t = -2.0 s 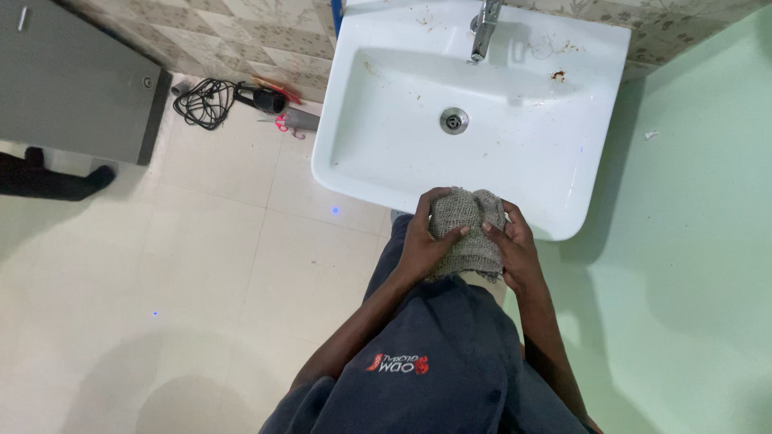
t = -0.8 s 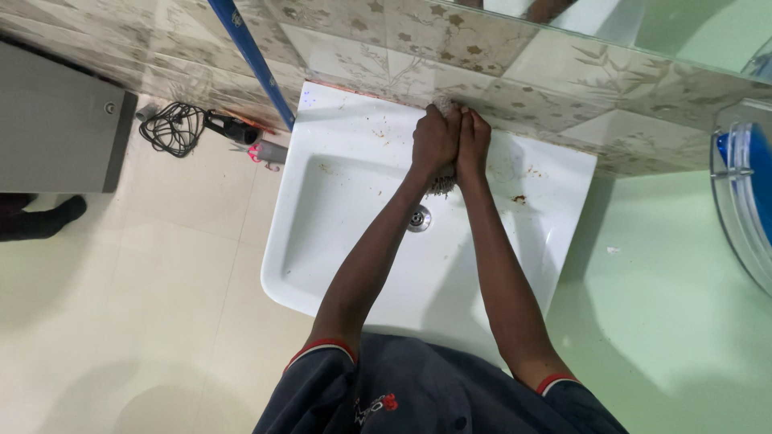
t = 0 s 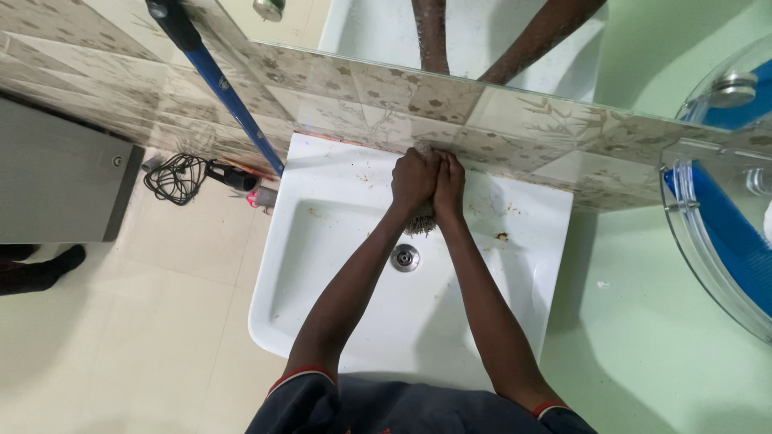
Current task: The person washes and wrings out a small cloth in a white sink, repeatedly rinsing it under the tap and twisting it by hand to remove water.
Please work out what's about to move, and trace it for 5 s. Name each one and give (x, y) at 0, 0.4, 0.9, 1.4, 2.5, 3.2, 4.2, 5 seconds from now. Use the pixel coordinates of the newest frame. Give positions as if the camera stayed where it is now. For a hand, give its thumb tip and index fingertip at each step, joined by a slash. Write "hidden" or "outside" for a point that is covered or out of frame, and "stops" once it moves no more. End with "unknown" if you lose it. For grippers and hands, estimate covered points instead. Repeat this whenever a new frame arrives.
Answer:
grey woven cloth: (426, 188) (431, 170) (427, 218) (426, 185) (420, 232) (417, 236) (422, 227) (413, 296)
left hand: (437, 149)/(420, 162) (441, 177)/(420, 165) (445, 157)/(429, 151) (435, 199)/(407, 166) (425, 195)/(414, 190) (425, 202)/(428, 204) (420, 194)/(426, 191) (420, 279)/(399, 262)
right hand: (445, 156)/(434, 150) (448, 183)/(446, 169) (444, 161)/(439, 158) (431, 210)/(435, 192) (432, 204)/(433, 191) (428, 209)/(428, 200) (431, 197)/(432, 187) (425, 280)/(421, 271)

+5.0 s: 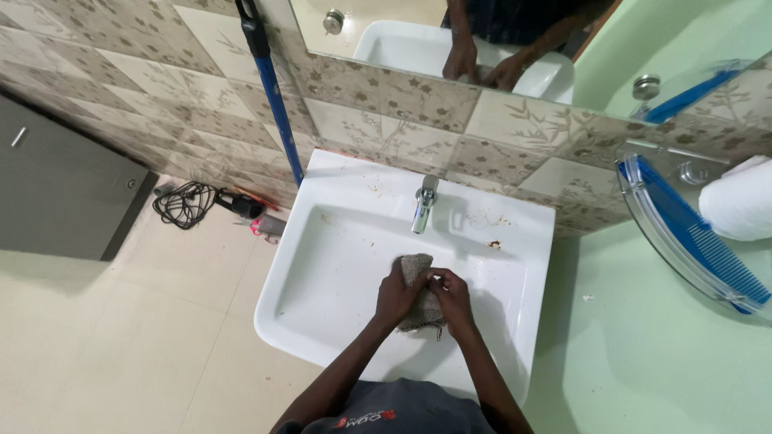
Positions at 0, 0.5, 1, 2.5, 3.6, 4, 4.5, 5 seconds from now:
grey woven cloth: (420, 294) (436, 184) (409, 217) (425, 215) (416, 180) (411, 196) (399, 255) (399, 280)
left hand: (429, 273)/(407, 261) (448, 183)/(413, 148) (449, 188)/(439, 184) (441, 200)/(415, 180) (431, 207)/(413, 184) (421, 229)/(404, 205) (411, 288)/(386, 234) (402, 290)/(390, 264)
right hand: (431, 282)/(427, 273) (453, 189)/(468, 170) (413, 185)/(434, 161) (413, 179)/(419, 175) (414, 186)/(417, 168) (409, 205)/(414, 182) (400, 236)/(402, 222) (404, 274)/(416, 248)

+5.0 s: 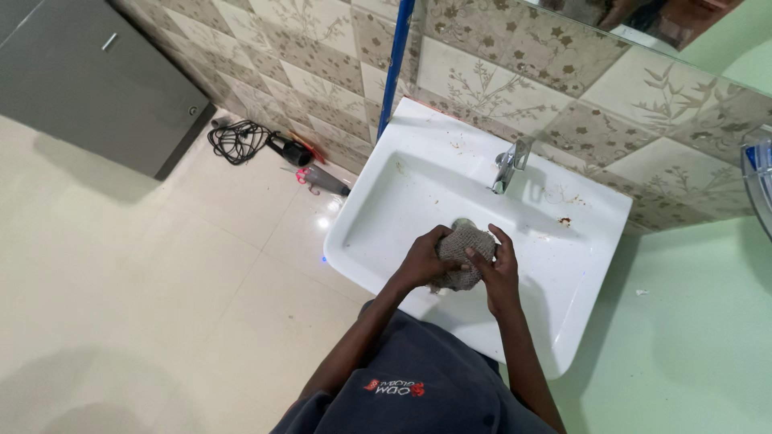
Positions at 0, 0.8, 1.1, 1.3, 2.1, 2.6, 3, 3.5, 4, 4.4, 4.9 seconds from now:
grey woven cloth: (463, 256) (487, 306) (496, 321) (491, 325) (416, 382) (449, 389) (470, 371) (458, 317) (462, 289) (472, 249) (561, 359)
left hand: (466, 267)/(456, 238) (474, 301)/(454, 279) (512, 336)/(473, 285) (519, 360)/(486, 295) (425, 388)/(430, 360) (459, 394)/(482, 385) (478, 389)/(500, 390) (470, 351)/(473, 330) (461, 268)/(467, 261) (509, 280)/(497, 267) (521, 309)/(554, 397)
right hand: (471, 252)/(487, 229) (499, 315)/(495, 298) (506, 322)/(496, 308) (504, 323)/(491, 305) (414, 347)/(413, 323) (442, 379)/(461, 359) (444, 314)/(477, 326) (487, 288)/(482, 282) (450, 300)/(449, 299) (557, 326)/(526, 303) (559, 289)/(596, 272)

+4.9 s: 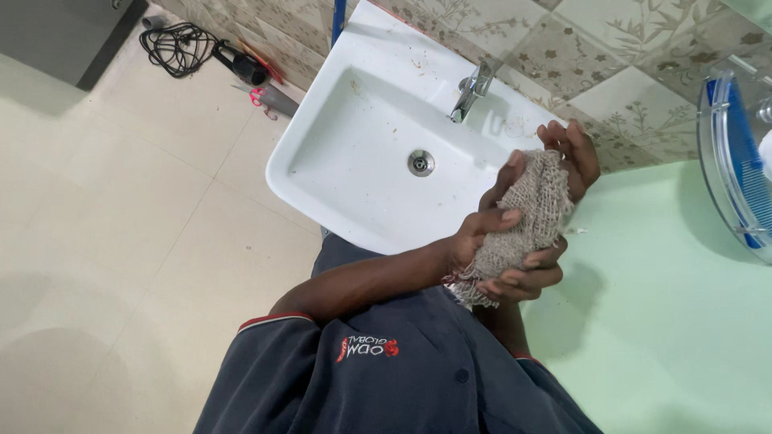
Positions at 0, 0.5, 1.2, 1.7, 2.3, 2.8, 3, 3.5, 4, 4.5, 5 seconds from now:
grey woven cloth: (521, 227) (511, 216) (523, 212) (491, 142) (476, 150) (472, 164) (472, 164) (477, 155) (466, 152) (410, 149) (516, 200)
left hand: (487, 173)/(510, 257) (511, 187)/(531, 234) (523, 207)/(520, 230) (478, 165)/(467, 144) (462, 114)/(456, 120) (502, 155)/(482, 133) (487, 146)/(477, 121) unknown
right hand: (527, 162)/(568, 139) (477, 170)/(550, 148) (544, 142)/(553, 145) (518, 136)/(523, 133) (445, 169)/(464, 165) (434, 183)/(455, 174) (432, 185)/(454, 176) (435, 172)/(455, 161) (472, 180)/(463, 160) (432, 196)/(453, 163) (490, 155)/(543, 154)

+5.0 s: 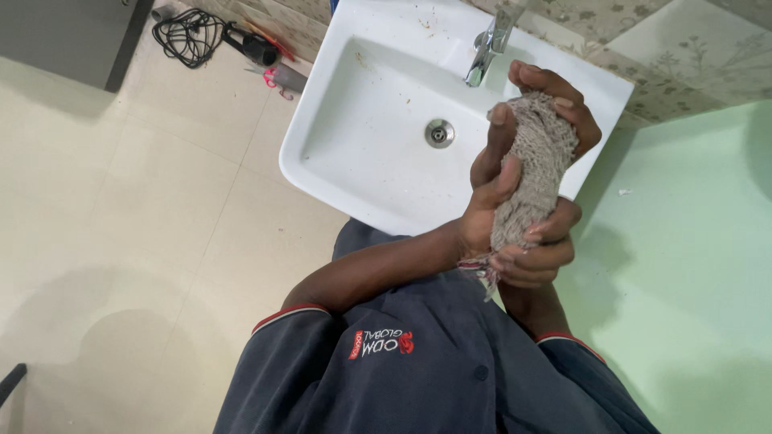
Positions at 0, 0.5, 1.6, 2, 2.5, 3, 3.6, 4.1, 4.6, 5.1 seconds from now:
grey woven cloth: (531, 178) (514, 242) (488, 146) (500, 124) (503, 165) (530, 150) (531, 103) (496, 91) (463, 117) (453, 84)
left hand: (490, 139)/(518, 236) (503, 274)/(483, 279) (459, 141)/(463, 125) (475, 108)/(477, 97) (510, 118)/(496, 117) (555, 114)/(545, 95) (568, 85)/(533, 93) (467, 104)/(475, 83) (460, 108)/(458, 111) (451, 95)/(436, 88)
right hand: (500, 130)/(560, 123) (509, 172)/(521, 198) (493, 144)/(506, 138) (473, 118)/(495, 115) (457, 179)/(475, 169) (473, 202)/(496, 178) (477, 155)/(500, 134) (456, 86)/(473, 87) (470, 106)/(449, 122) (494, 181)/(464, 173)

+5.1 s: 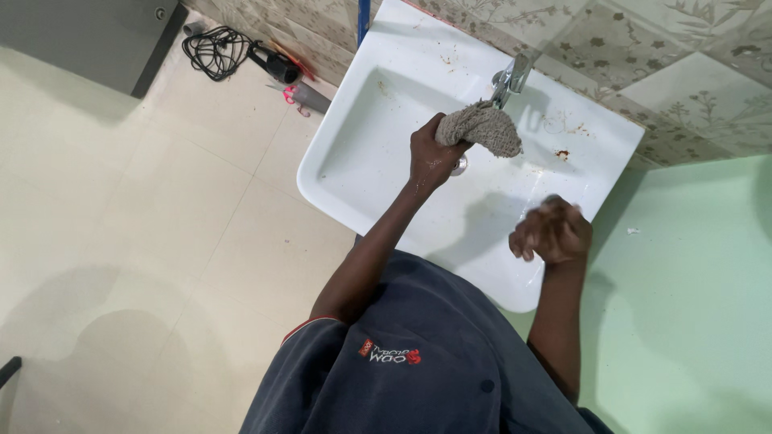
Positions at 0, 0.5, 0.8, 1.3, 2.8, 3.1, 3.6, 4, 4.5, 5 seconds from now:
grey woven cloth: (475, 128) (485, 162) (484, 220) (472, 164) (538, 192) (524, 180) (426, 180) (411, 180) (408, 184) (416, 192)
left hand: (473, 138)/(458, 129) (487, 190)/(466, 198) (476, 257)/(457, 247) (445, 169)/(446, 154) (572, 143)/(569, 137) (543, 128)/(530, 127) (403, 179)/(406, 168) (387, 191)/(385, 177) (388, 197)/(382, 187) (415, 210)/(395, 194)
right hand: (513, 233)/(482, 219) (491, 176)/(509, 160) (490, 189)/(496, 191) (480, 173)/(485, 159) (496, 246)/(512, 220) (490, 225)/(504, 207) (479, 201)/(489, 187) (561, 191)/(545, 219) (469, 184)/(487, 188) (427, 201)/(430, 178)

